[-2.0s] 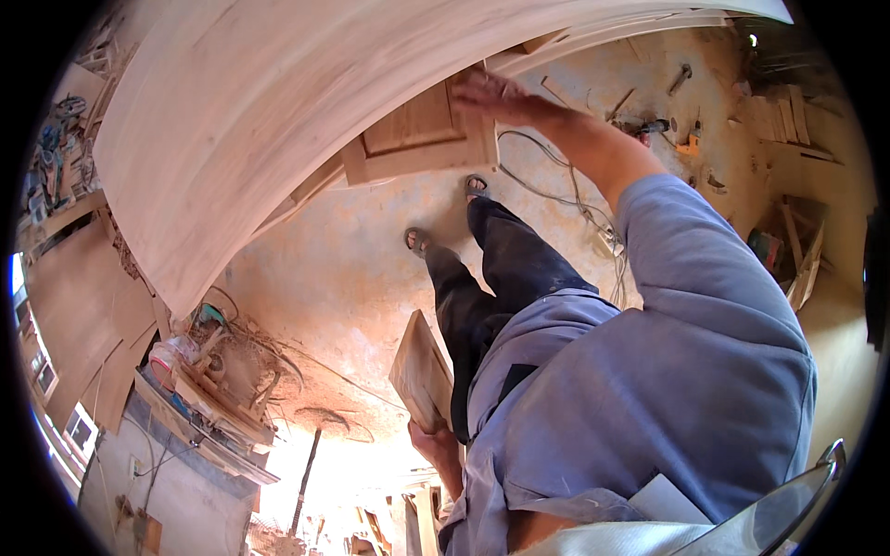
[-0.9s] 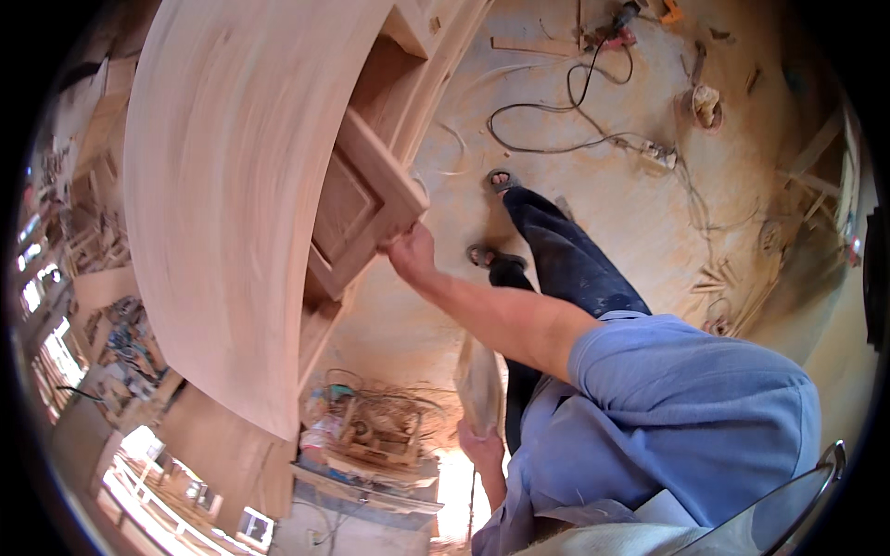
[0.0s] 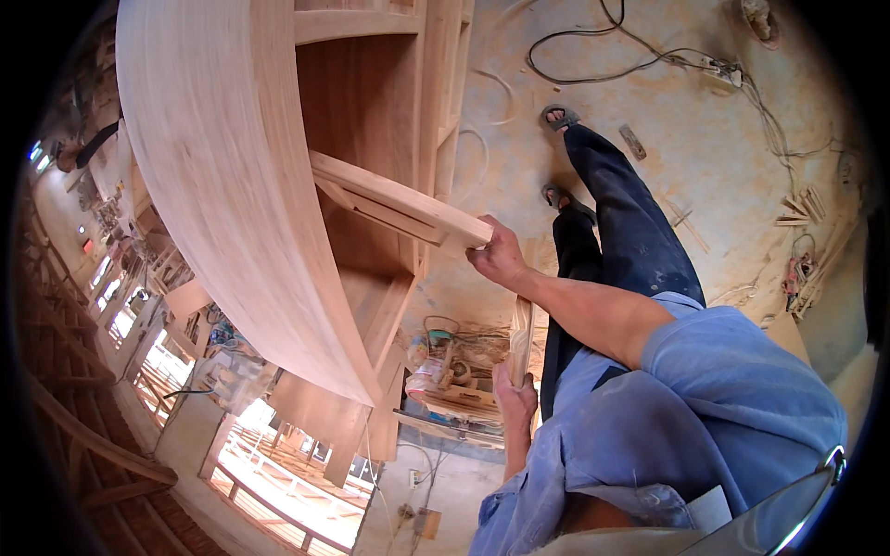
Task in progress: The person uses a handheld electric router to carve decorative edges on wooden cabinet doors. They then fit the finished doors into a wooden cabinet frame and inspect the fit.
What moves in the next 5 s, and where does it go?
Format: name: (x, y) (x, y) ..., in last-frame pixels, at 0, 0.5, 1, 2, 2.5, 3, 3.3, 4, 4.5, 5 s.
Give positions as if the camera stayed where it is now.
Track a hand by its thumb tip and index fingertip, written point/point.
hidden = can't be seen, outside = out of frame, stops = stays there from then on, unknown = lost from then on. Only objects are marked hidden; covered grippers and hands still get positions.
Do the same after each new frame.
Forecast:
light wooden raised-panel cabinet door: (396, 206) (420, 159) (460, 118) (611, 177) (625, 166) (592, 200) (568, 153) (493, 240) (386, 192) (402, 249)
light wooden raised-panel cabinet door: (520, 341) (527, 320) (517, 312) (526, 305) (529, 312) (532, 331) (533, 340) (544, 342) (555, 328) (567, 338)
left hand: (527, 378)/(515, 358) (525, 374)/(516, 352) (524, 361)/(511, 347) (526, 356)/(513, 338) (527, 364)/(514, 347) (535, 369)/(520, 360) (540, 378)/(527, 367) (552, 378)/(539, 366) (573, 374)/(564, 363) (590, 380)/(578, 370)
right hand: (475, 249)/(470, 233) (493, 159)/(489, 152) (522, 93)/(509, 90) (552, 193)/(540, 213) (571, 196)/(564, 213) (585, 230)/(572, 237) (642, 138)/(646, 130) (497, 238)/(469, 252) (412, 247)/(391, 263) (414, 191)/(375, 215)

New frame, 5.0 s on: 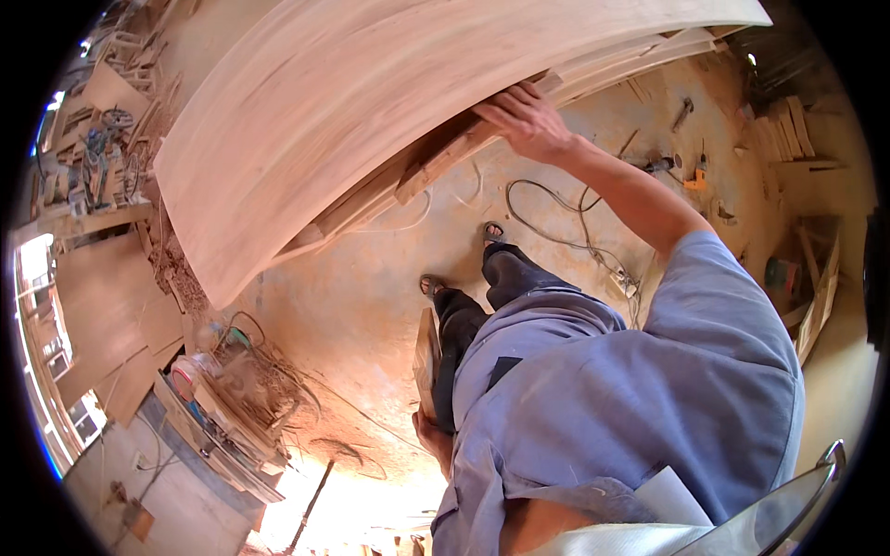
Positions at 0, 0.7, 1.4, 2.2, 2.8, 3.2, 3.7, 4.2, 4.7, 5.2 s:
light wooden raised-panel cabinet door: (466, 139) (463, 161) (462, 167) (459, 142) (459, 142) (459, 142) (459, 142) (459, 142) (454, 140) (459, 150)
light wooden raised-panel cabinet door: (427, 364) (430, 355) (422, 338) (398, 292) (415, 278) (415, 273) (391, 247) (377, 251) (377, 246) (378, 224)
left hand: (431, 416)/(422, 402) (440, 418)/(424, 397) (433, 406)/(410, 394) (344, 335)/(342, 322) (335, 287)/(347, 281) (320, 280)/(335, 273) (373, 298)/(354, 279) (356, 311)/(335, 287) (350, 297)/(335, 281) (334, 260)/(329, 255)
right hand: (499, 125)/(478, 108) (467, 113)/(458, 88) (483, 147)/(478, 124) (482, 250)/(485, 272) (489, 254)/(483, 259) (488, 278)/(485, 284) (411, 310)/(412, 303) (482, 188)/(476, 193) (494, 161)/(487, 164) (437, 247)/(433, 252)

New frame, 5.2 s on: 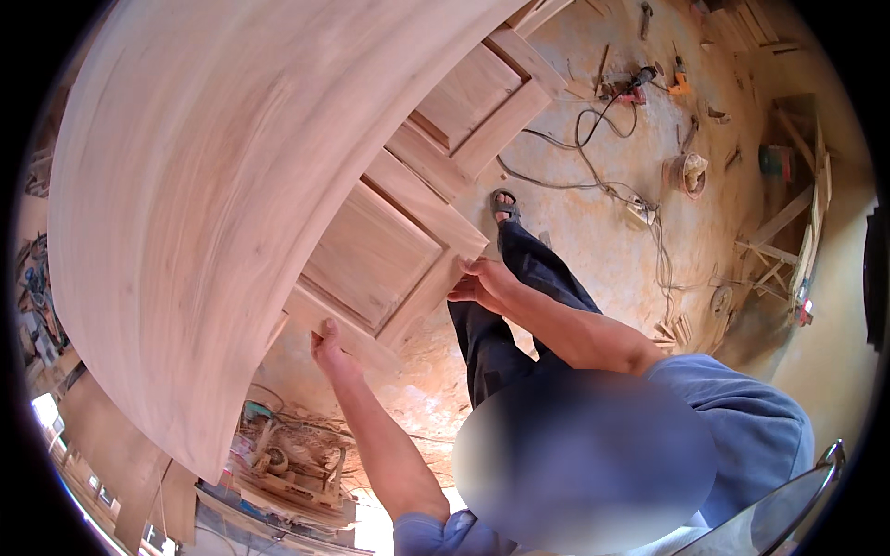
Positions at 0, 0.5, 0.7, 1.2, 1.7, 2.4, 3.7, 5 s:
light wooden raised-panel cabinet door: (470, 100) (470, 100) (470, 100) (470, 100) (470, 100) (456, 96) (466, 108) (439, 76)
light wooden raised-panel cabinet door: (369, 257) (377, 266) (387, 283) (395, 276) (377, 255) (364, 259) (355, 247) (330, 204)
left hand: (331, 323)/(322, 316) (338, 333)/(348, 336) (351, 333)/(359, 337) (362, 322)/(376, 326) (397, 342)/(404, 327) (413, 324)/(400, 314) (371, 282)/(365, 278) (377, 279)/(382, 275)
right hand: (460, 261)/(455, 266) (463, 265)/(458, 262) (474, 264)/(466, 261) (494, 273)/(489, 261) (464, 269)/(459, 269) (493, 146)/(490, 149) (462, 180)/(462, 170) (394, 213)/(406, 183)

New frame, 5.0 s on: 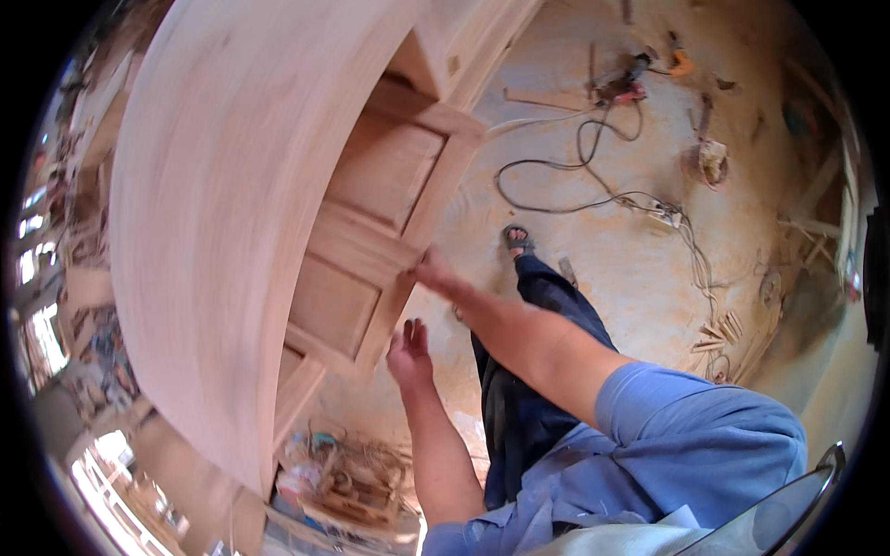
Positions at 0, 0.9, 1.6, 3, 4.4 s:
left hand: (385, 345)/(392, 339) (438, 481)/(426, 475) (464, 473)/(447, 463) (558, 323)/(526, 305) (630, 530)/(624, 513)
right hand: (391, 288)/(399, 257) (620, 416)/(619, 407) (665, 417)/(668, 409) (737, 343)/(735, 330) (747, 401)/(741, 392)

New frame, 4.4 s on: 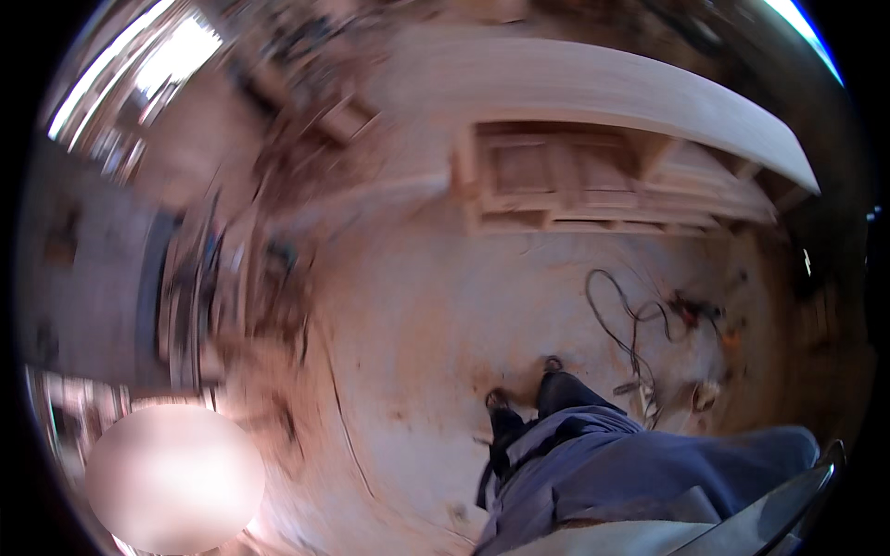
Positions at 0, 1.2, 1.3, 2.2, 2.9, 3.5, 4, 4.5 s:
left hand: (473, 508)/(475, 493) (612, 256)/(628, 262) (626, 259)/(636, 263) (697, 284)/(695, 283) (745, 372)/(743, 364) (784, 394)/(782, 387) (820, 413)/(818, 404) (829, 418)/(827, 409)
right hand: (668, 448)/(663, 445) (610, 406)/(594, 422) (627, 395)/(614, 405) (548, 482)/(541, 482) (718, 527)/(717, 526) (760, 489)/(759, 489) (792, 468)/(788, 465) (792, 481)/(789, 480)

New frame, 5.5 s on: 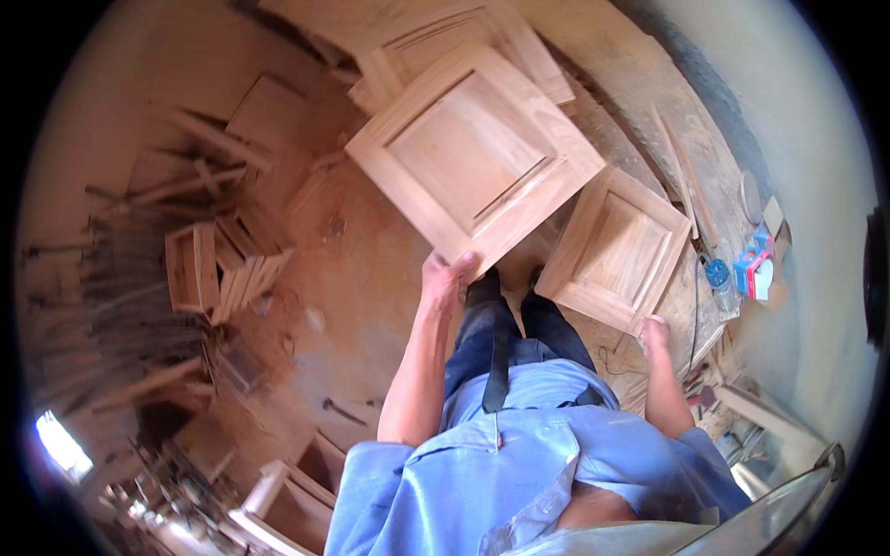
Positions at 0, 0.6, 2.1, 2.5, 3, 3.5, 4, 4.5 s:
pale wooden raised-panel cabinet door: (473, 156) (443, 145) (547, 364) (511, 408) (482, 442) (483, 462) (434, 482) (355, 525)
left hand: (470, 250)/(465, 244) (395, 214)/(410, 207) (467, 415)/(466, 416) (472, 454)/(471, 452) (488, 481)/(480, 476) (480, 503)/(467, 506) (443, 504)/(438, 507) (385, 532)/(385, 538)
right hand: (642, 320)/(644, 316) (596, 208)/(596, 200) (576, 368)/(565, 354) (557, 380)/(557, 378) (533, 411)/(530, 398) (512, 447)/(491, 438) (404, 473)/(395, 467) (326, 503)/(322, 500)

